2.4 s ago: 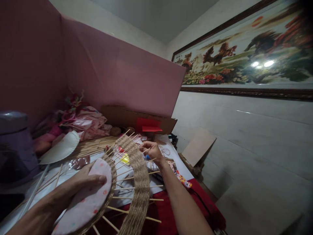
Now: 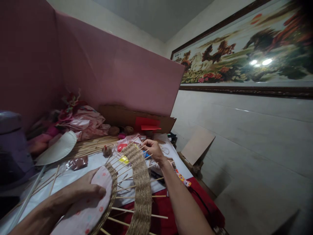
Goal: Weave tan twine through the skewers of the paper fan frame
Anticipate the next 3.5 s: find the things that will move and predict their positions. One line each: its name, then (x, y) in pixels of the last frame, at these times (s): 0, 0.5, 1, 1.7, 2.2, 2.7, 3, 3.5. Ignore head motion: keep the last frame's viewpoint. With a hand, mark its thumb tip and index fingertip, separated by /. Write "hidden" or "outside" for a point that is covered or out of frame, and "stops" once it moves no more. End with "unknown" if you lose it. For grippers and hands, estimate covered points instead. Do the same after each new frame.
paper fan frame with skewers and woven twine: hidden hidden (117, 197) (123, 201) (120, 201) (119, 200) (119, 199) (116, 197)
tan twine strand: (142, 144) (142, 144) (141, 146) (143, 146) (139, 148) (147, 154) (147, 151) (146, 144)
right hand: (140, 146)/(142, 147) (142, 145)/(144, 146) (141, 146)/(141, 147) (141, 146)/(144, 148) (138, 148)/(142, 149) (148, 156)/(146, 158) (149, 153)/(146, 154) (147, 145)/(146, 147)

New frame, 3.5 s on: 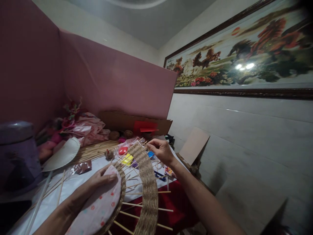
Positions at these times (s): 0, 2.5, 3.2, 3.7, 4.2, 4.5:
paper fan frame with skewers and woven twine: (123, 193) (125, 187) (126, 188) (125, 187) (125, 187) (124, 185)
left hand: (120, 175)/(121, 163) (119, 172)/(115, 161) (121, 173)/(120, 161) (120, 172)/(118, 163) stops

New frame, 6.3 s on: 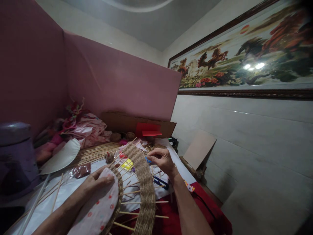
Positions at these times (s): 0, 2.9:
paper fan frame with skewers and woven twine: (121, 193) (112, 187)
left hand: (116, 175)/(113, 169) (104, 171)/(98, 163)
right hand: (147, 157)/(147, 158) (147, 164)/(146, 162)

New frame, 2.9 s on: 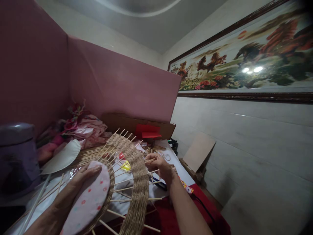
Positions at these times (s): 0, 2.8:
paper fan frame with skewers and woven twine: (112, 187) (105, 181)
left hand: (105, 171)/(99, 163) (92, 163)/(91, 159)

